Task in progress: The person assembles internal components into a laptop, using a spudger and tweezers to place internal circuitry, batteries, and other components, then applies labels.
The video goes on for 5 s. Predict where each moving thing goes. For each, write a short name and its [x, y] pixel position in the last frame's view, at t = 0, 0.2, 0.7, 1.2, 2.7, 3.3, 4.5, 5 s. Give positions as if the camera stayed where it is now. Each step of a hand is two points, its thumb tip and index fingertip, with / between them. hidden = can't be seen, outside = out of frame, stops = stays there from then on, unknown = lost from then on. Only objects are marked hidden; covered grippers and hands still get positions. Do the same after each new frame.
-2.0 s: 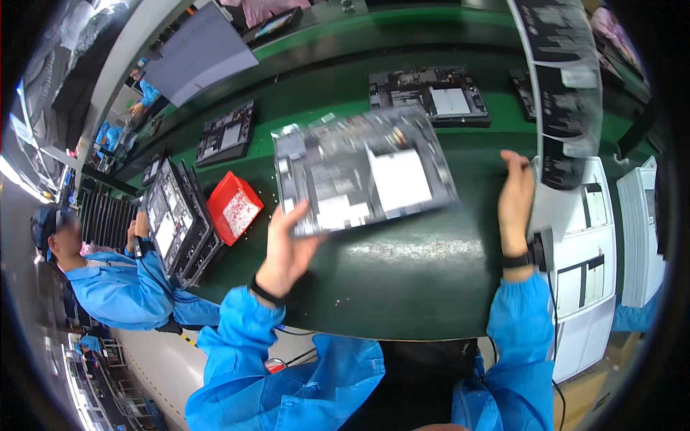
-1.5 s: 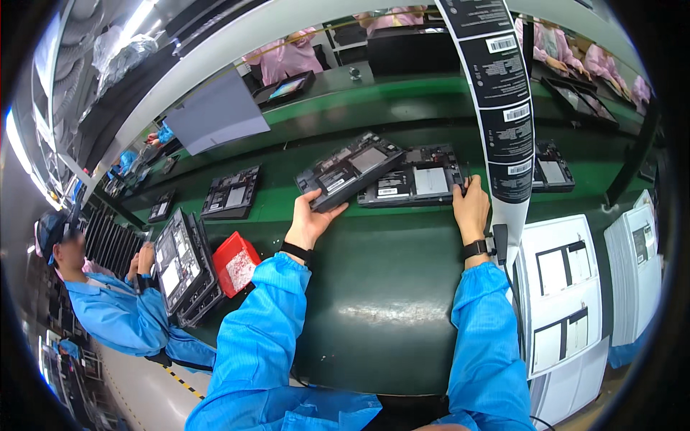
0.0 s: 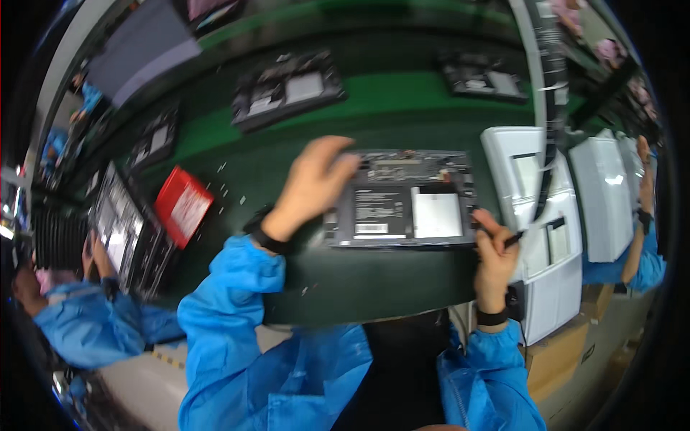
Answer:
open laptop chassis with battery: [401, 199] [408, 229] [399, 286] [404, 280] [396, 285] stops
black tweezers: [500, 235] [511, 257] [466, 255] [444, 268] [454, 268] [452, 265] stops
left hand: [351, 168]/[342, 142] [383, 228]/[377, 177] [413, 262]/[416, 232] [389, 268]/[396, 256] [271, 233]/[271, 216] [395, 271]/[398, 257] [384, 281]/[402, 259] [380, 283]/[397, 260]
right hand: [479, 233]/[496, 247] [491, 245]/[496, 261] [451, 259]/[452, 246] [421, 269]/[426, 255] [430, 267]/[435, 257] [431, 265]/[433, 255] [426, 264]/[428, 254] [424, 266]/[427, 256]

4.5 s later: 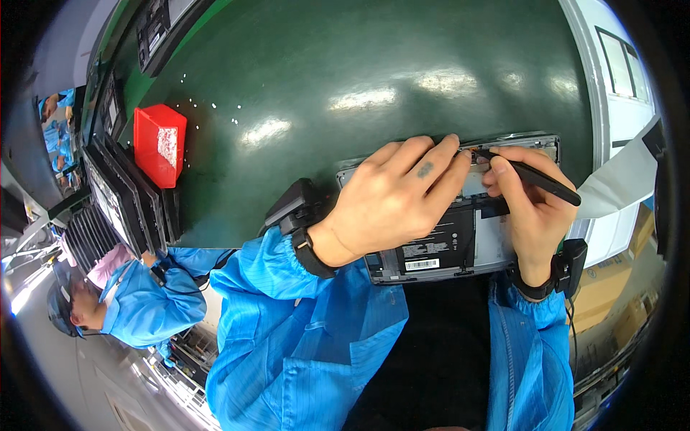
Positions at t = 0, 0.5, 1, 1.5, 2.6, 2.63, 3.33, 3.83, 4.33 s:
open laptop chassis with battery: [451, 210] [447, 209] [450, 209] [451, 210] hidden hidden [168, 7] stops
open laptop chassis with battery: hidden hidden hidden hidden hidden hidden [466, 55] [463, 241] [456, 210]
black tweezers: [530, 176] [529, 180] [534, 177] [579, 168] hidden hidden [599, 139] [554, 192] [525, 171]
left hand: [435, 187]/[461, 154] [429, 187]/[453, 156] [431, 189]/[456, 158] [371, 237]/[361, 203] outside outside outside [463, 147]/[459, 131] [447, 157]/[453, 141]
right hand: [498, 166]/[500, 149] [494, 169]/[498, 153] [496, 167]/[502, 151] [565, 160]/[567, 144] unknown

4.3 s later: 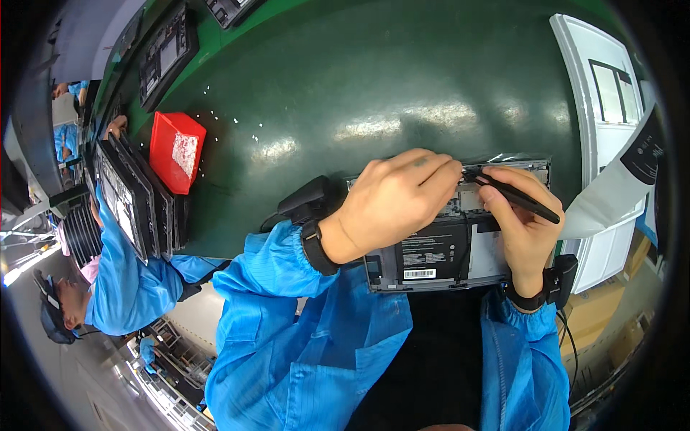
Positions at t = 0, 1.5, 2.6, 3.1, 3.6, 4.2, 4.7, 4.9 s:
black tweezers: [515, 196] [527, 198] [524, 190] [525, 186] [528, 186] [525, 190] [520, 199] [518, 201]
left hand: [448, 185]/[453, 170] [413, 161]/[418, 153] [452, 179]/[454, 166] [450, 176]/[450, 164] [440, 190]/[456, 174] [444, 202]/[460, 176] [444, 203]/[454, 181] [444, 201]/[453, 179]
right hand: [483, 195]/[492, 170] [497, 189]/[503, 175] [498, 184]/[498, 169] [494, 180]/[495, 165] [498, 178]/[498, 165] [498, 182]/[501, 167] [486, 189]/[493, 174] [486, 189]/[491, 174]

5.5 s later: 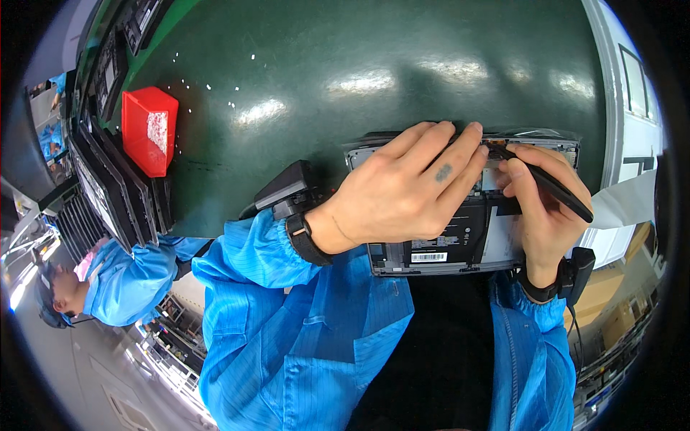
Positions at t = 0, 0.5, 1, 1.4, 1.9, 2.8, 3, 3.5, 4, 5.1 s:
open laptop chassis with battery: [461, 206] [462, 205] [460, 209] [461, 208] [462, 206] [461, 209] [462, 208] [464, 208] [463, 206] [473, 184]
black tweezers: [544, 181] [538, 189] [541, 179] [541, 178] [542, 175] [551, 184] [552, 184] [550, 180] [542, 178] [623, 163]
left hand: [455, 176]/[473, 151] [456, 175]/[474, 150] [458, 172]/[473, 150] [458, 172]/[475, 150] [459, 165]/[473, 144] [458, 175]/[480, 150] [456, 175]/[484, 146] [456, 172]/[482, 140] [458, 169]/[478, 142] [368, 187]/[341, 117]
right hand: [510, 167]/[516, 149] [505, 165]/[514, 151] [509, 163]/[512, 145] [510, 161]/[513, 143] [510, 160]/[514, 143] [523, 160]/[526, 143] [521, 159]/[525, 142] [519, 157]/[520, 142] [509, 157]/[513, 141] [613, 141]/[603, 118]

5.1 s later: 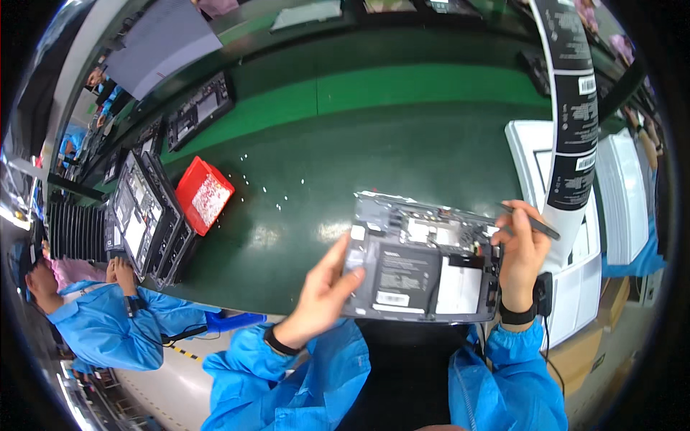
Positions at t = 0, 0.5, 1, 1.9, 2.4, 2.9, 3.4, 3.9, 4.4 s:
open laptop chassis with battery: [424, 261] [342, 66] [317, 72] stops
open laptop chassis with battery: [536, 73] [536, 73] [536, 73] [555, 67] [481, 229] [460, 254] [423, 279] [427, 286] [429, 289]
black tweezers: [530, 221] [523, 249] [520, 284] [512, 267] [517, 255] [509, 261] [489, 244] [478, 246] [479, 250]
left hand: [360, 269]/[346, 228] [297, 73]/[285, 66] [508, 97]/[502, 76] [411, 39]/[417, 40] [333, 219]/[322, 190] [435, 217]/[434, 198] [439, 232]/[441, 225] [428, 245]/[432, 233] [429, 245]/[433, 233]
right hand: [517, 212]/[510, 203] [510, 242]/[509, 238] [504, 262]/[513, 257] [502, 253]/[509, 251] [509, 244]/[509, 240] [495, 252]/[502, 239] [470, 243]/[473, 229] [458, 243]/[461, 232] [458, 245]/[462, 236]

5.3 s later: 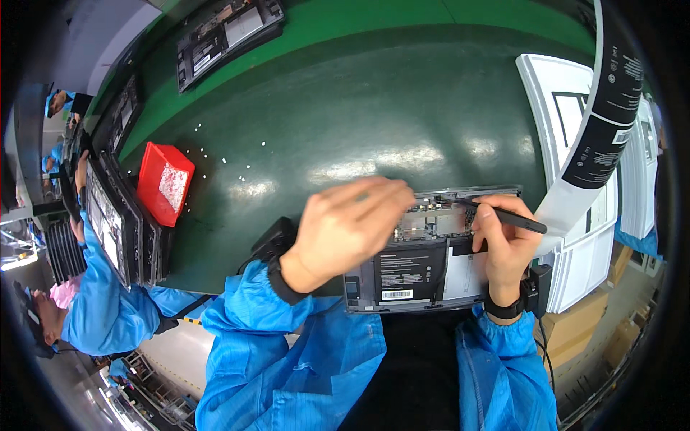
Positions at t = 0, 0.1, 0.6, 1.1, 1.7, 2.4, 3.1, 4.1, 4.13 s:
black tweezers: [503, 215] [509, 213] [499, 212] [500, 213] [500, 209] [500, 209] [491, 216] [467, 230] [467, 228]
left hand: [391, 205]/[401, 193] [337, 190]/[343, 176] [408, 218]/[422, 190] [422, 216]/[431, 192] [433, 209]/[432, 198] [423, 220]/[439, 199] [418, 228]/[434, 202] [401, 226]/[422, 205] [397, 229]/[416, 208]
right hand: [480, 210]/[481, 199] [481, 207]/[482, 197] [481, 207]/[484, 196] [478, 208]/[479, 197] [478, 201]/[478, 192] [476, 202]/[477, 192] [466, 211]/[469, 196] [444, 219]/[448, 204] [443, 219]/[446, 204]

